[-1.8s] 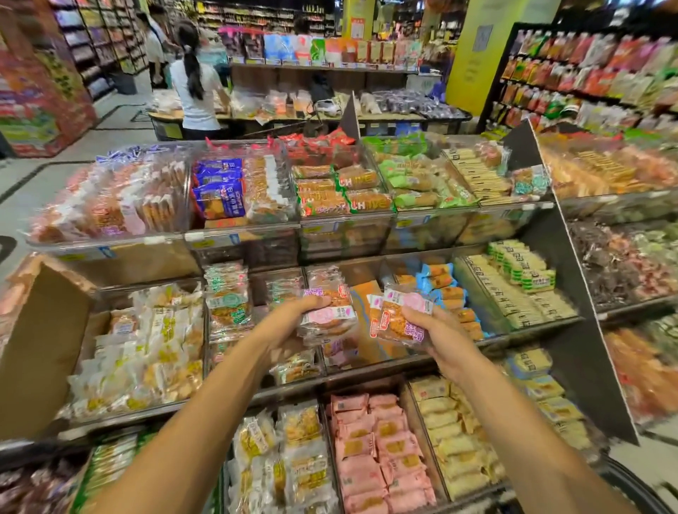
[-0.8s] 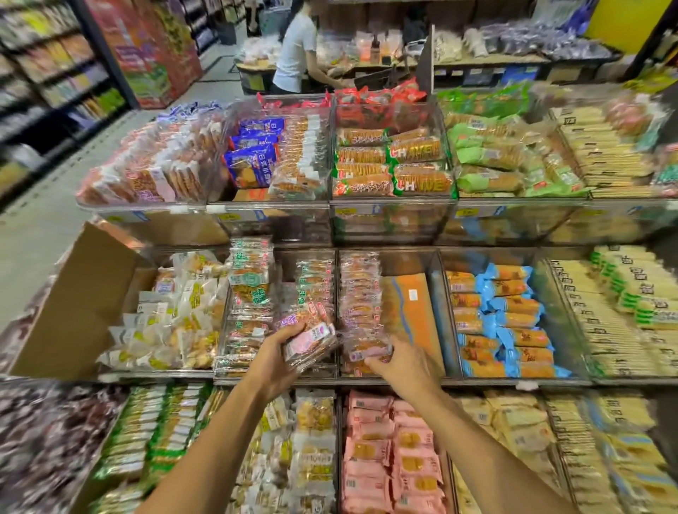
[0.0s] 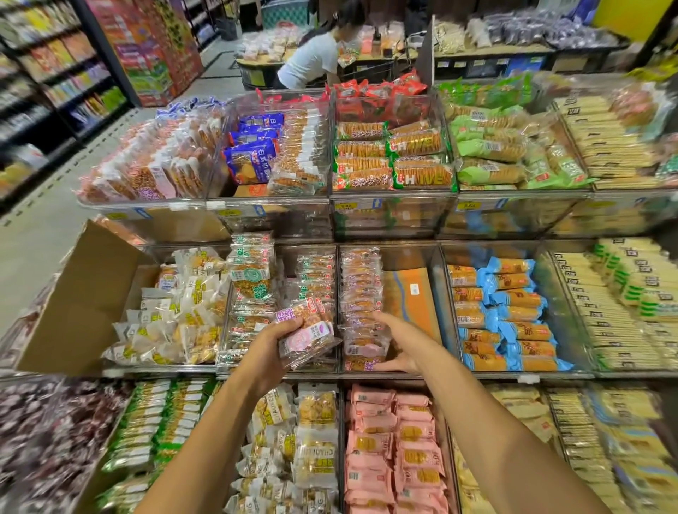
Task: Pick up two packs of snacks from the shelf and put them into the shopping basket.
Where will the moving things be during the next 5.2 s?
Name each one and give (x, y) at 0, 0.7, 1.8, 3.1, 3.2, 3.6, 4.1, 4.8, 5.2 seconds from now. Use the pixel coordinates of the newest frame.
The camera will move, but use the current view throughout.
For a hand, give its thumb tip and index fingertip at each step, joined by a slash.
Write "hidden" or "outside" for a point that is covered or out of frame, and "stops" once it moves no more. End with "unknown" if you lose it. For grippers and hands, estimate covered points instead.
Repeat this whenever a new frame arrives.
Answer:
stack of pink and purple snack packs: (306, 333) (345, 343) (363, 342) (374, 334) (374, 334) (374, 334) (374, 334) hidden hidden
left hand: (302, 322)/(314, 327) (352, 358)/(345, 332) (347, 324)/(346, 326) (362, 322)/(350, 297) (366, 323)/(353, 297) (372, 317)/(359, 291) (355, 305)/(341, 282) (31, 399)/outside outside
right hand: (369, 314)/(376, 319) (392, 299)/(378, 322) (370, 323)/(383, 316) (390, 300)/(381, 300) (393, 294)/(380, 298) (409, 297)/(383, 304) (401, 285)/(400, 278) (128, 351)/(153, 305) outside

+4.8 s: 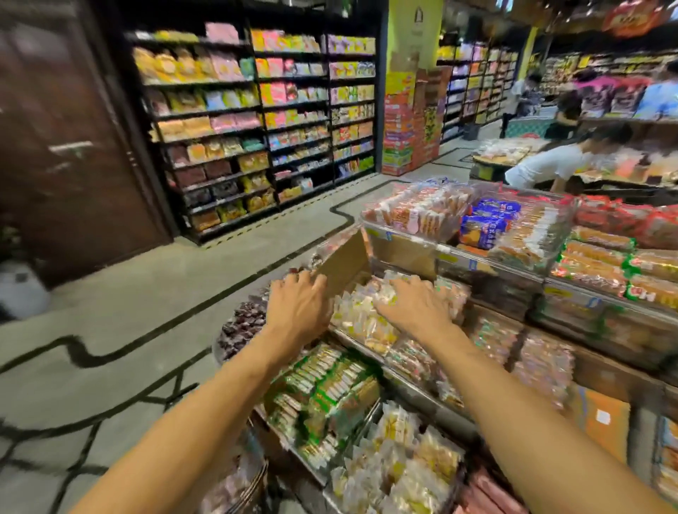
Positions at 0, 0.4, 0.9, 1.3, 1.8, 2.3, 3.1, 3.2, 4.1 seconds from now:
stack of pink and purple snack packs: hidden (209, 497) (209, 497) (209, 497) (209, 497) (209, 497) (208, 495) (208, 495) (202, 479)
stack of pink and purple snack packs: hidden (233, 482) (233, 482) (233, 482) (233, 482) (233, 482) (232, 480) (232, 481) (226, 464)
left hand: (333, 296)/(320, 282) (154, 321)/(143, 313) (97, 352)/(84, 349) (119, 372)/(108, 372) (152, 428)/(146, 432) (189, 487)/(186, 487) (211, 493)/(193, 502) (209, 495)/(195, 502) (207, 473)/(198, 486)
right hand: (376, 301)/(393, 286) (197, 313)/(221, 295) (126, 344)/(147, 327) (138, 363)/(154, 350) (176, 411)/(191, 402) (210, 464)/(223, 456) (229, 477)/(241, 473) (229, 478)/(240, 474) (225, 463)/(228, 463)

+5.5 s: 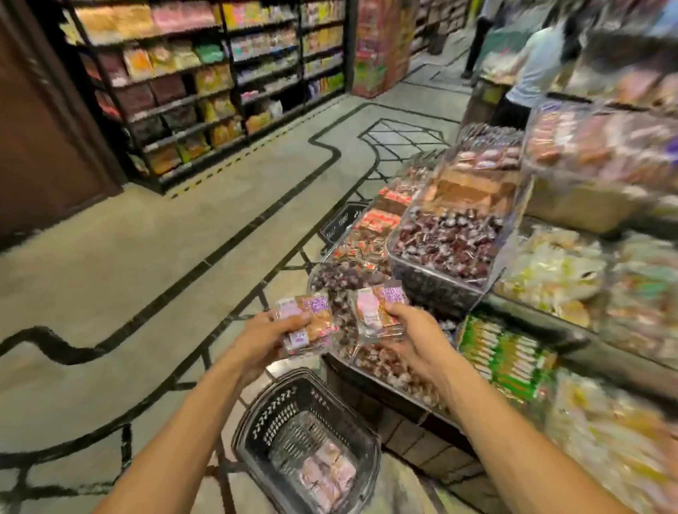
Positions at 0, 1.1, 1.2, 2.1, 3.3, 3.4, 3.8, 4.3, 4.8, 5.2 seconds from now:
stack of pink and purple snack packs: (306, 321) outside outside outside outside outside outside stops
stack of pink and purple snack packs: (380, 309) outside outside outside outside outside outside outside stops
left hand: (312, 324)/(307, 322) outside outside outside outside outside outside outside outside outside
right hand: (383, 309)/(375, 311) outside outside outside outside outside outside outside stops

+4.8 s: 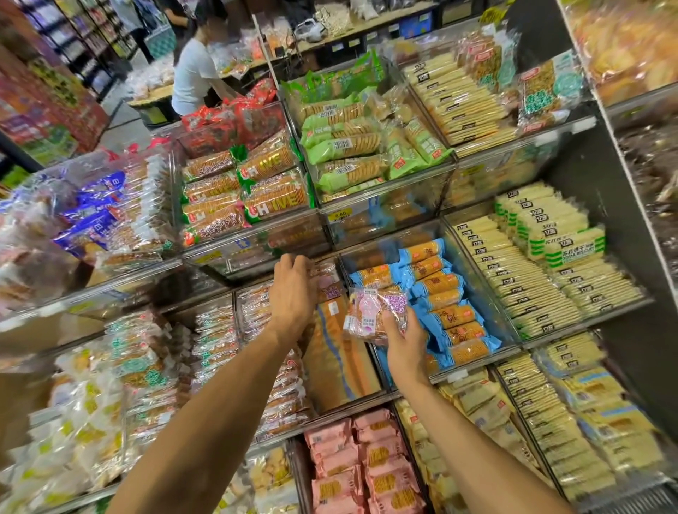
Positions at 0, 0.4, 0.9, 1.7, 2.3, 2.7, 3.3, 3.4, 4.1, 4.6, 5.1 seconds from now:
stack of pink and purple snack packs: (376, 314) (376, 315) (376, 314) (377, 314) (373, 314) (354, 315) (353, 325) (351, 326) (328, 299) stops
left hand: (324, 277)/(308, 269) (307, 282)/(302, 267) (304, 284)/(301, 269) (322, 289)/(309, 277) (344, 313)/(344, 303) (318, 307)/(329, 294) (344, 322)/(342, 302) (344, 326)/(341, 302) (318, 318)/(306, 300) (327, 308)/(303, 282) (330, 306)/(294, 289)
right hand: (387, 309)/(409, 301) (388, 310)/(408, 302) (387, 311)/(408, 302) (383, 305)/(404, 300) (385, 312)/(397, 308) (366, 322)/(380, 310) (364, 329)/(373, 309) (362, 330)/(378, 313) (371, 329)/(371, 320) stops

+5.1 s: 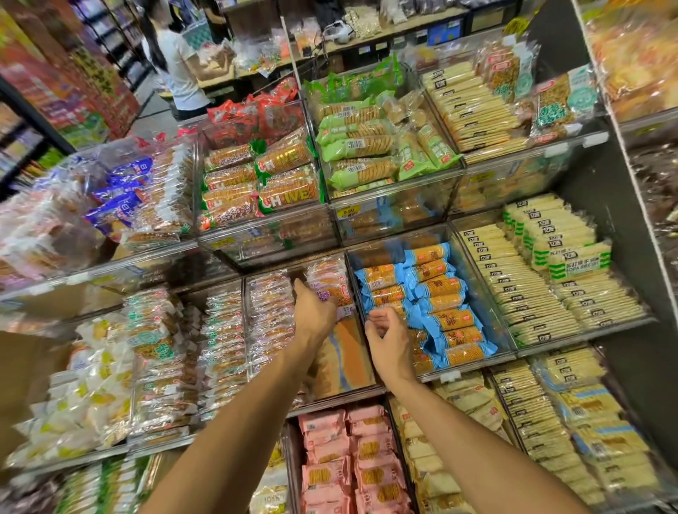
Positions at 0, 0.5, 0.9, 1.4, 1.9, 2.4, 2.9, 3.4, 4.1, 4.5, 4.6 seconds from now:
left hand: (333, 298)/(300, 280) (216, 322)/(199, 305) (12, 455)/outside outside outside outside outside outside outside outside outside
right hand: (368, 324)/(370, 317) (316, 294)/(323, 276) (128, 377)/(137, 332) outside outside outside outside outside outside outside outside

